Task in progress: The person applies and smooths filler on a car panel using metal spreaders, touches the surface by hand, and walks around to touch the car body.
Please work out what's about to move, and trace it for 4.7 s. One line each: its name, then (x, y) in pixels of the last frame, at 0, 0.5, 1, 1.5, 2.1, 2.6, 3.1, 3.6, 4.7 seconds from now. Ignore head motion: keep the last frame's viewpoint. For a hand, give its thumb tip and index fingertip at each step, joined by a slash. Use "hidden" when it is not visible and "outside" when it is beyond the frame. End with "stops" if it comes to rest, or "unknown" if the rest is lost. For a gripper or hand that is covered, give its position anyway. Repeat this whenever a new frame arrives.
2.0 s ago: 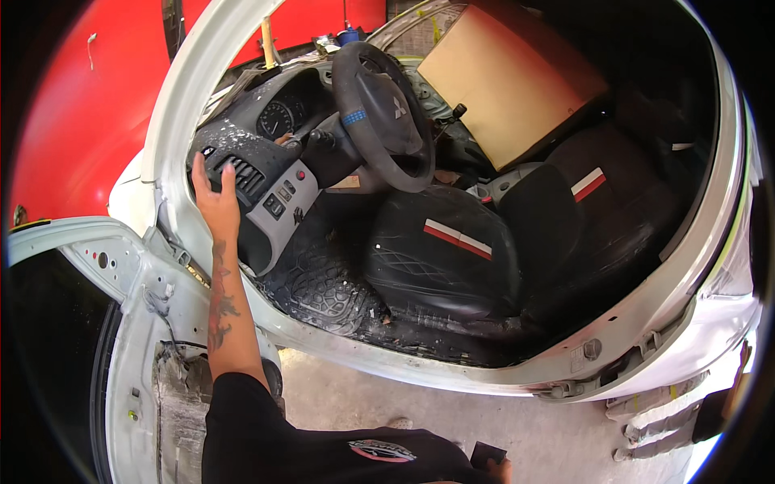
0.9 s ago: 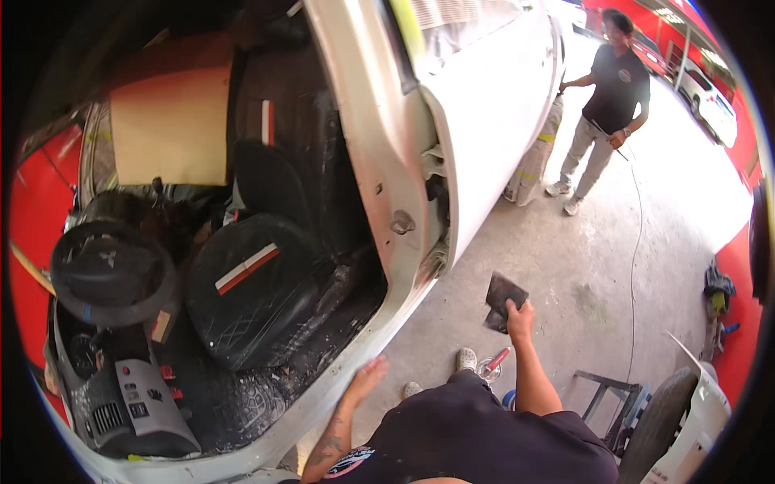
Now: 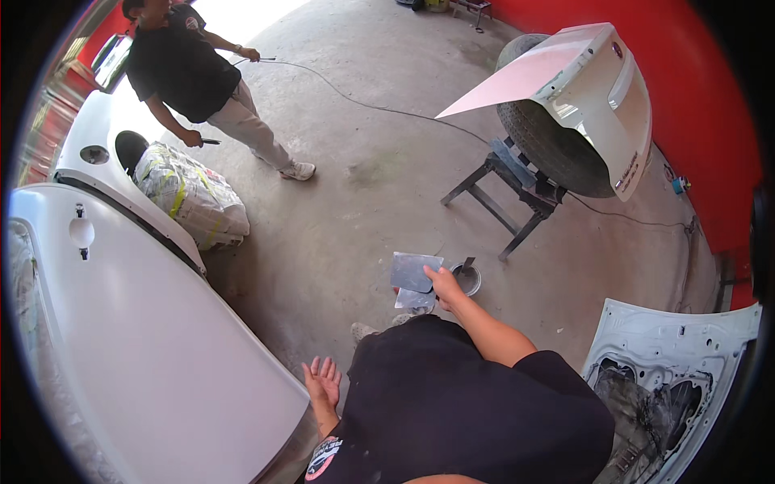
larger metal spreader: (415, 272) (426, 234) (368, 171) (562, 79) (611, 125) (620, 161) (617, 157) (627, 105) (634, 131)
smaller metal spreader: (414, 299) (409, 254) (358, 199) (526, 95) (578, 130) (590, 163) (581, 151) (595, 100) (610, 133)
left hand: (306, 362)/(321, 356) (305, 286)/(322, 297) (284, 171)/(300, 183) (331, 173)/(331, 188) (372, 74)/(383, 91) (400, 91)/(391, 101) (525, 49)/(527, 46) (603, 44)/(599, 39) (609, 40)/(607, 35)
right hand: (425, 267)/(422, 271) (432, 234)/(429, 236) (376, 171)/(378, 175) (561, 87)/(565, 91) (609, 124)/(611, 141) (616, 155)/(615, 174) (612, 141)/(608, 170) (621, 86)/(627, 115) (630, 109)/(614, 135)

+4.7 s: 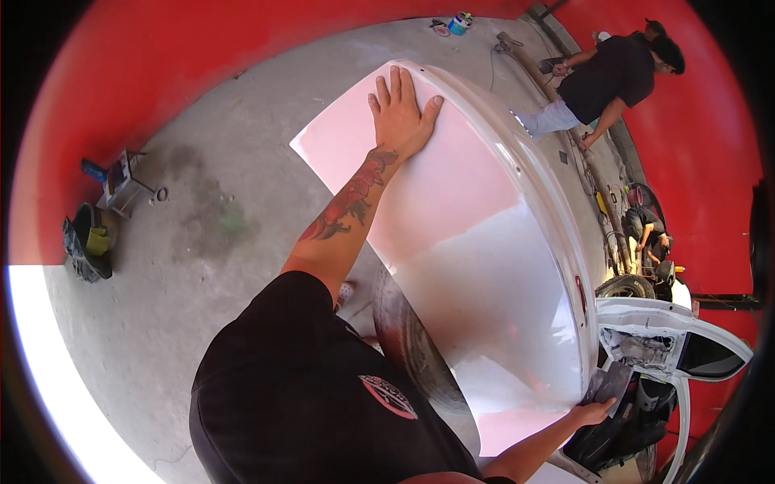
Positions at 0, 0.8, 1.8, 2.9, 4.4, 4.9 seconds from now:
larger metal spreader: (615, 384) (615, 385) (439, 236) (442, 134) (484, 206) (456, 164)
smaller metal spreader: (596, 386) (594, 383) (355, 208) (331, 194) (313, 219) (329, 225)
left hand: (443, 105)/(407, 73) (349, 148)/(319, 137) (331, 181)/(340, 185) (309, 168)/(322, 173) (303, 187)/(309, 193) (319, 189)/(324, 198)
right hand: (617, 397)/(603, 397) (616, 393)/(601, 397) (448, 232)/(473, 216) (457, 122)/(477, 117) (502, 203)/(521, 206) (469, 162)/(486, 154)

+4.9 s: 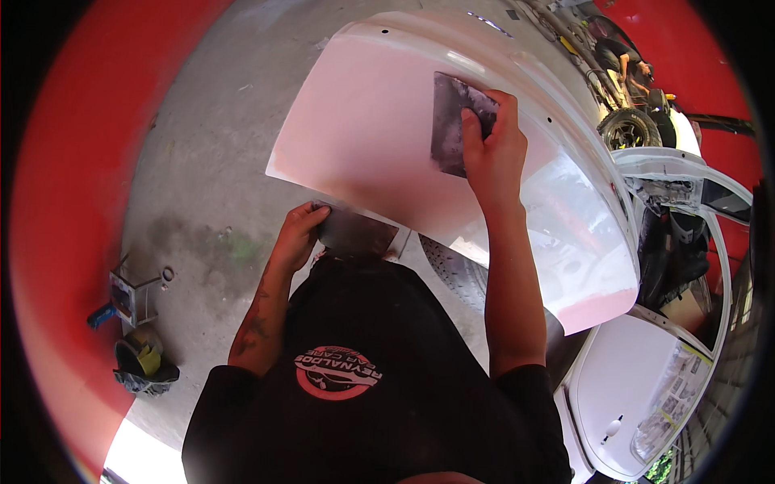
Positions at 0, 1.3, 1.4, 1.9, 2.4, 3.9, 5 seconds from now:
larger metal spreader: (463, 123) (400, 138) (344, 162) (326, 127) (340, 112) (461, 238) (498, 351)
smaller metal spreader: (355, 232) (327, 243) (335, 238) (337, 231) (326, 246) (443, 285) (479, 366)
left hand: (323, 207)/(332, 208) (296, 226)/(305, 225) (301, 221)/(311, 220) (302, 214)/(311, 214) (295, 232)/(306, 230) (388, 205)/(385, 215) (489, 319)/(487, 307)
right hand: (476, 117)/(491, 100) (404, 132)/(410, 114) (359, 157)/(359, 142) (338, 104)/(336, 87) (339, 98)/(344, 81) (469, 260)/(469, 243) (495, 367)/(494, 359)

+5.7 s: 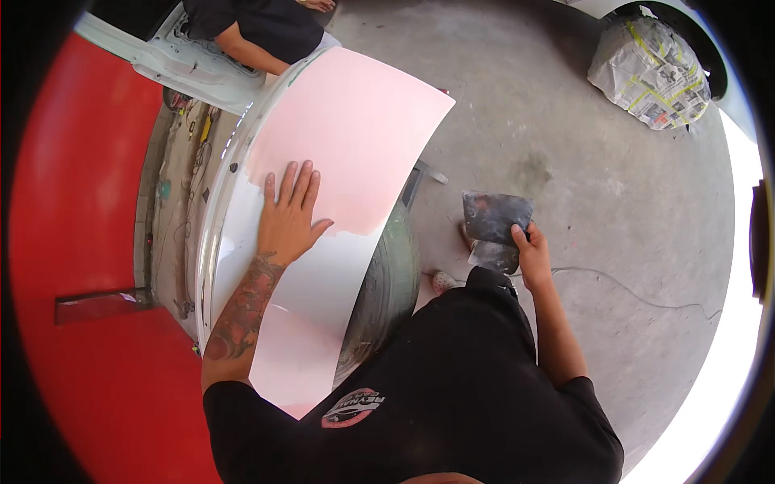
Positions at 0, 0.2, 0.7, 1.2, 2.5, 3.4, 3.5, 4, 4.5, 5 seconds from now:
larger metal spreader: (496, 218) (510, 206) (506, 180) (375, 195) (371, 224) (372, 240) (369, 242) (373, 241) (381, 248) (382, 244)
smaller metal spreader: (494, 255) (505, 242) (497, 214) (449, 155) (416, 113) (341, 113) (355, 85) (350, 79) (324, 151) (386, 91)
left hand: (326, 219)/(313, 172) (364, 157)/(356, 110) (440, 238)/(441, 213) (354, 217)/(360, 214) (350, 250)/(356, 244) (352, 266)/(354, 258) (351, 268)/(353, 260) (356, 267)/(359, 260) (361, 270)/(363, 264) (362, 264)/(364, 259)
right hand: (514, 226)/(508, 221) (526, 215)/(520, 211) (522, 192)/(514, 189) (458, 144)/(462, 138) (424, 101)/(430, 100) (351, 85)/(357, 79) (355, 73)/(361, 70) (345, 72)/(353, 66) (329, 132)/(334, 119) (392, 78)/(399, 77)

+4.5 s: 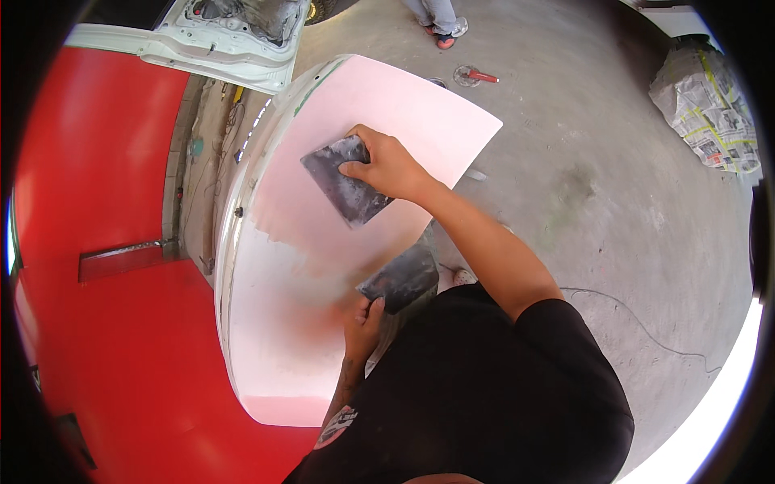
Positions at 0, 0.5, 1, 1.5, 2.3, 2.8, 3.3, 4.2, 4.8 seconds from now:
larger metal spreader: (401, 278) (402, 278) (203, 213) (388, 206) (583, 199) (565, 235) (574, 264) (568, 270) (566, 263)
smaller metal spreader: (346, 180) (425, 104) (310, 290) (425, 262) (562, 248) (554, 268) (561, 288) (557, 294) (556, 287)
left hand: (378, 301)/(381, 292) (378, 298)/(383, 289) (217, 268)/(224, 248) (351, 255)/(360, 235) (458, 164)/(457, 126) (423, 132)/(402, 85) (428, 199)/(417, 150) (408, 119)/(383, 70) (396, 193)/(376, 146)
right hand: (353, 160)/(360, 140) (433, 89)/(441, 86) (325, 301)/(320, 286) (422, 226)/(417, 216) (591, 225)/(585, 223) (572, 249)/(576, 253) (575, 273)/(582, 277) (571, 280)/(577, 283) (571, 272)/(578, 275)

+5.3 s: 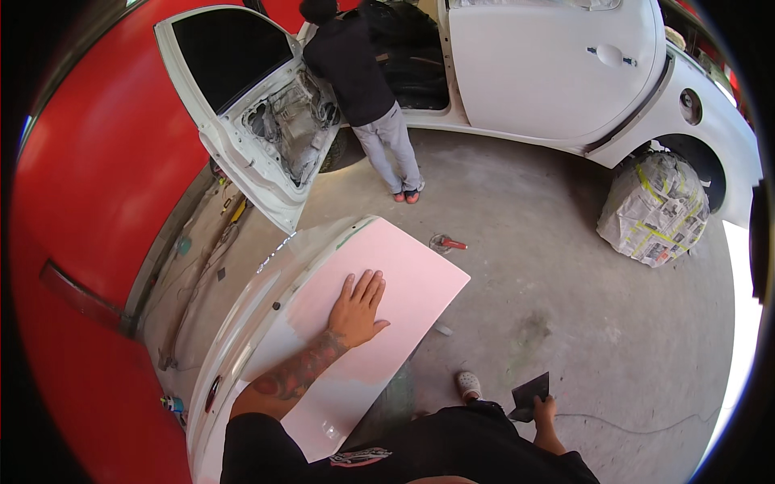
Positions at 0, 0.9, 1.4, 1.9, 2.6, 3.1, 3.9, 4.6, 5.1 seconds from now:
larger metal spreader: (530, 390) (525, 394) (530, 384) (526, 390) (522, 401) (511, 399) (437, 271) (403, 258) (510, 327)
smaller metal spreader: (522, 413) (515, 417) (521, 408) (521, 413) (519, 423) (515, 420) (425, 286) (398, 285) (522, 321)
left hand: (387, 323)/(381, 282) (400, 283)/(393, 242) (393, 311)/(386, 271) (395, 300)/(388, 259) (396, 289)/(387, 248) (384, 324)/(377, 282) (386, 319)/(378, 278) (375, 364)/(365, 322) (430, 338)/(430, 306)
right hand: (535, 398)/(541, 399) (529, 403)/(534, 405) (535, 392)/(541, 392) (531, 400)/(538, 397) (527, 410)/(531, 402) (519, 404)/(521, 398) (459, 287)/(435, 278) (431, 271)/(407, 273) (523, 341)/(521, 327)

